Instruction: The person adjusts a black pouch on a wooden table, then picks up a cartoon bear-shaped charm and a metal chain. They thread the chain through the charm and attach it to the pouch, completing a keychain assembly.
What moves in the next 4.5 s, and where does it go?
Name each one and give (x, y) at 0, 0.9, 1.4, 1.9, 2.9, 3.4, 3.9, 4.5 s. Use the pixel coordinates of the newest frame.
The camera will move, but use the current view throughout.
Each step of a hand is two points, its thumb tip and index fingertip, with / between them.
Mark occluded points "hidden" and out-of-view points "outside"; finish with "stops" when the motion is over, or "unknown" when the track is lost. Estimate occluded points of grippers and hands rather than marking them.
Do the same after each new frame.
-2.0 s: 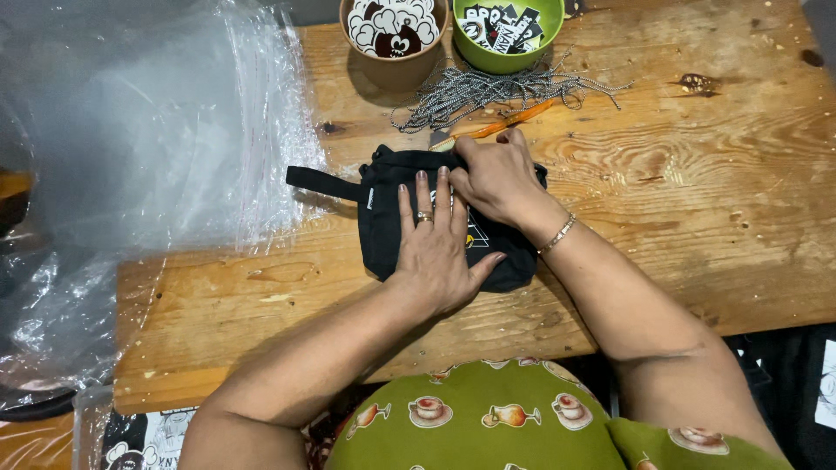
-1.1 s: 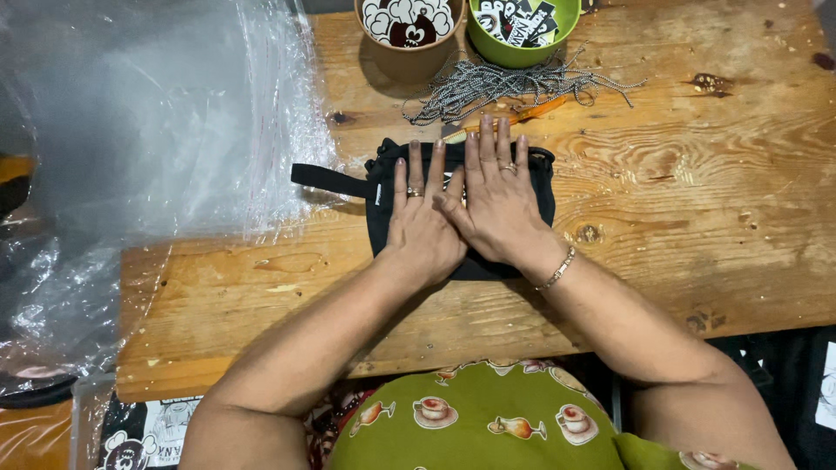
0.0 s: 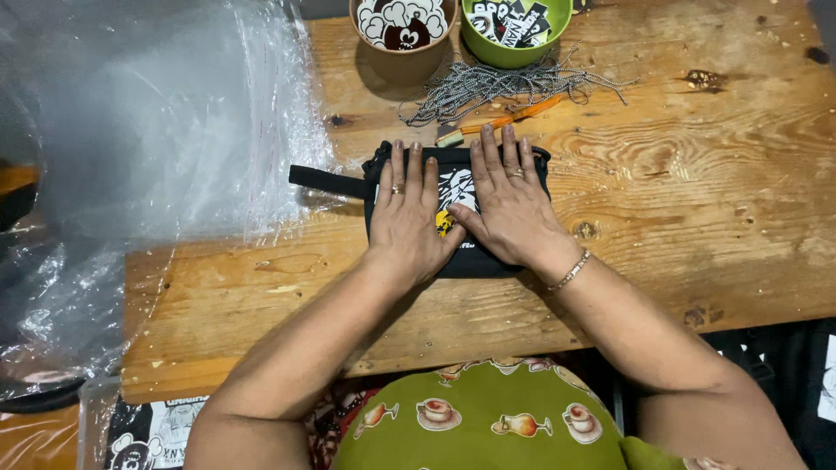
black printed pouch with wrist strap: (456, 211) (454, 210) (445, 217) (446, 215) (445, 219) stops
left hand: (468, 222)/(432, 165) (449, 227)/(439, 167) (467, 229)/(428, 173) (495, 188)/(485, 144) (491, 146)/(489, 147) (483, 148)/(480, 155) (483, 166)/(484, 149) (488, 181)/(490, 156)
right hand: (448, 212)/(470, 142) (429, 235)/(455, 172) (492, 185)/(514, 147) (500, 171)/(507, 133) (505, 163)/(502, 138) (501, 166)/(499, 147) (499, 161)/(500, 136) (500, 160)/(498, 159)

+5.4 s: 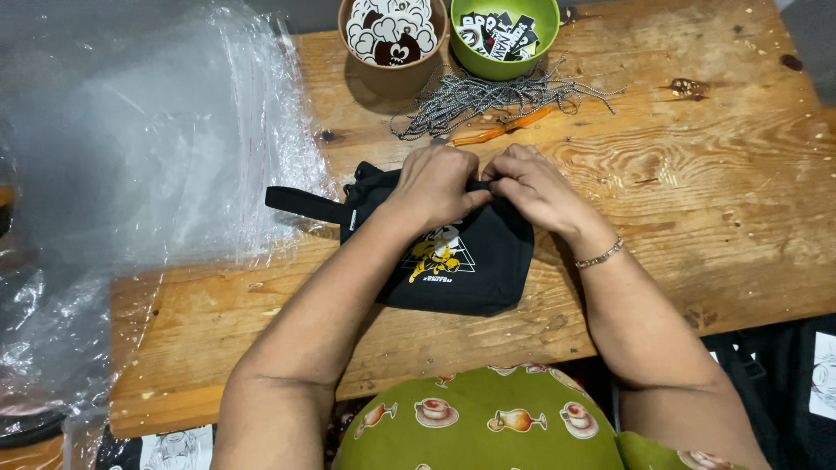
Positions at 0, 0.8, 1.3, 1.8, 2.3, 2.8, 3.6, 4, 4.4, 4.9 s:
left hand: (485, 194)/(467, 183) (486, 198)/(470, 189) (489, 201)/(480, 192) (477, 198)/(470, 191) (475, 196)/(470, 183) (484, 190)/(479, 185) (500, 185)/(503, 166) (508, 188)/(506, 171) (504, 193)/(496, 178) (506, 192)/(501, 183)
right hand: (490, 183)/(493, 188) (489, 187)/(490, 184) (492, 194)/(489, 200) (487, 203)/(486, 209) (499, 209)/(510, 185) (503, 210)/(510, 184) (513, 176)/(511, 169) (524, 174)/(523, 166) (521, 177)/(516, 170) (528, 190)/(531, 187)

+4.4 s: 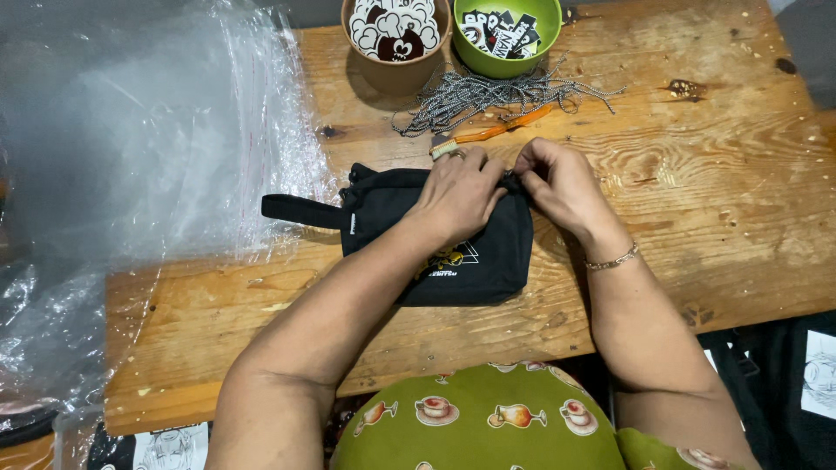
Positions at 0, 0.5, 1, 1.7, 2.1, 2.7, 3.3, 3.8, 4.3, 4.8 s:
left hand: (504, 191)/(496, 176) (506, 189)/(502, 180) (503, 190)/(503, 181) (504, 192)/(494, 168) (510, 199)/(498, 176) (505, 189)/(503, 145) (497, 168)/(494, 165) (503, 173)/(506, 154) stops
right hand: (521, 175)/(516, 168) (528, 188)/(531, 185) (525, 185)/(528, 185) (516, 175)/(522, 173) (531, 191)/(534, 185) (521, 173)/(521, 167) (521, 180)/(526, 175) (519, 184)/(517, 176) (516, 175)/(514, 171) (520, 182)/(516, 163)

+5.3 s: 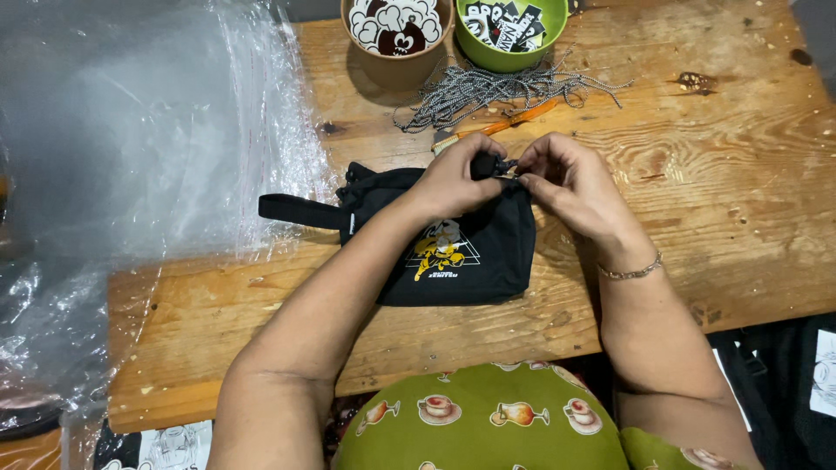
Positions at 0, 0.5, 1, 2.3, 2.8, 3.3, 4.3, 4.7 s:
left hand: (500, 185)/(504, 156) (503, 170)/(509, 160) (500, 176)/(510, 149) (489, 181)/(481, 134) (489, 161)/(491, 136) (486, 157)/(491, 141) (465, 186)/(467, 183) (456, 192)/(457, 184)
right hand: (522, 182)/(518, 165) (521, 179)/(518, 165) (510, 188)/(512, 181) (500, 186)/(505, 181) (487, 190)/(500, 183) (479, 186)/(487, 181) (486, 183)/(496, 179) (483, 181)/(494, 181)

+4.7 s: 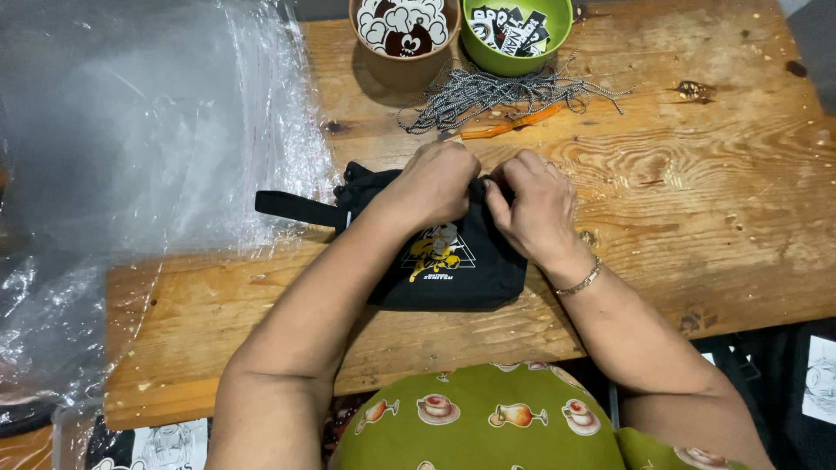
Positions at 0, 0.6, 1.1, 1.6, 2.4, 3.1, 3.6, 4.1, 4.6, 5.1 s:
black printed pouch with wrist strap: (435, 242) (448, 252) stops
cartoon skull-and-crossbones tag: hidden hidden hidden hidden hidden (401, 37) (404, 32) (399, 12) (489, 31) (509, 212)
left hand: (459, 193)/(460, 186) (472, 184)/(465, 184) (467, 178)/(462, 183) (491, 175)/(488, 152) (493, 171)/(500, 159) (489, 159)/(479, 176) (496, 158)/(495, 166) (493, 158)/(490, 167) (491, 140)/(483, 168) (484, 154)/(496, 146)
right hand: (486, 183)/(497, 184) (489, 176)/(502, 177) (489, 175)/(504, 175) (496, 168)/(505, 170) (505, 160)/(503, 167) (438, 38)/(445, 17) (417, 21)/(431, 12) outside outside (502, 191)/(503, 189)

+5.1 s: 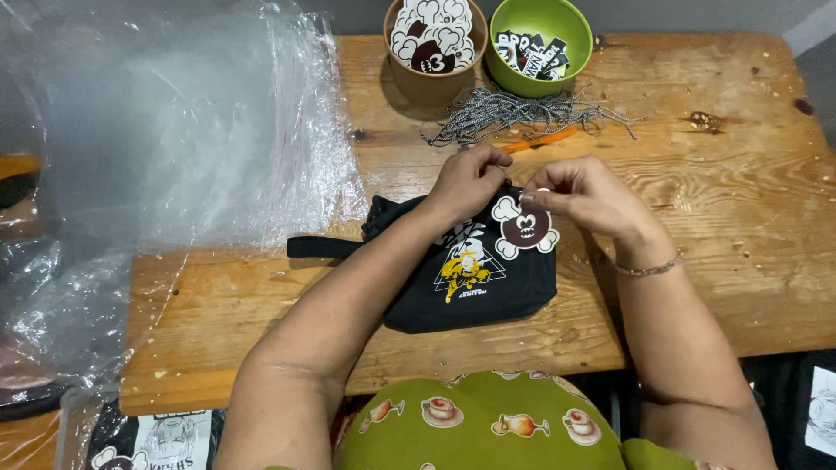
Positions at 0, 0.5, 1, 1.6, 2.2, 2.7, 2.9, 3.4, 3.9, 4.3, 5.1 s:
cartoon skull-and-crossbones tag: (525, 226) (520, 220) (515, 214) stops
black-and-white string: hidden hidden hidden hidden hidden hidden hidden hidden (527, 122) (545, 118) (518, 201)
left hand: (501, 170)/(513, 163) (507, 181)/(512, 172) (502, 179)/(504, 170) (506, 193)/(509, 166) stops
right hand: (519, 206)/(520, 204) (510, 199)/(506, 189) (510, 190)/(513, 180) (507, 187)/(517, 172) (512, 186)/(511, 180) (561, 140)/(546, 125) (558, 141)/(551, 129) (530, 121)/(529, 113) (524, 117)/(534, 118) (559, 106)/(562, 102) (521, 200)/(521, 198)

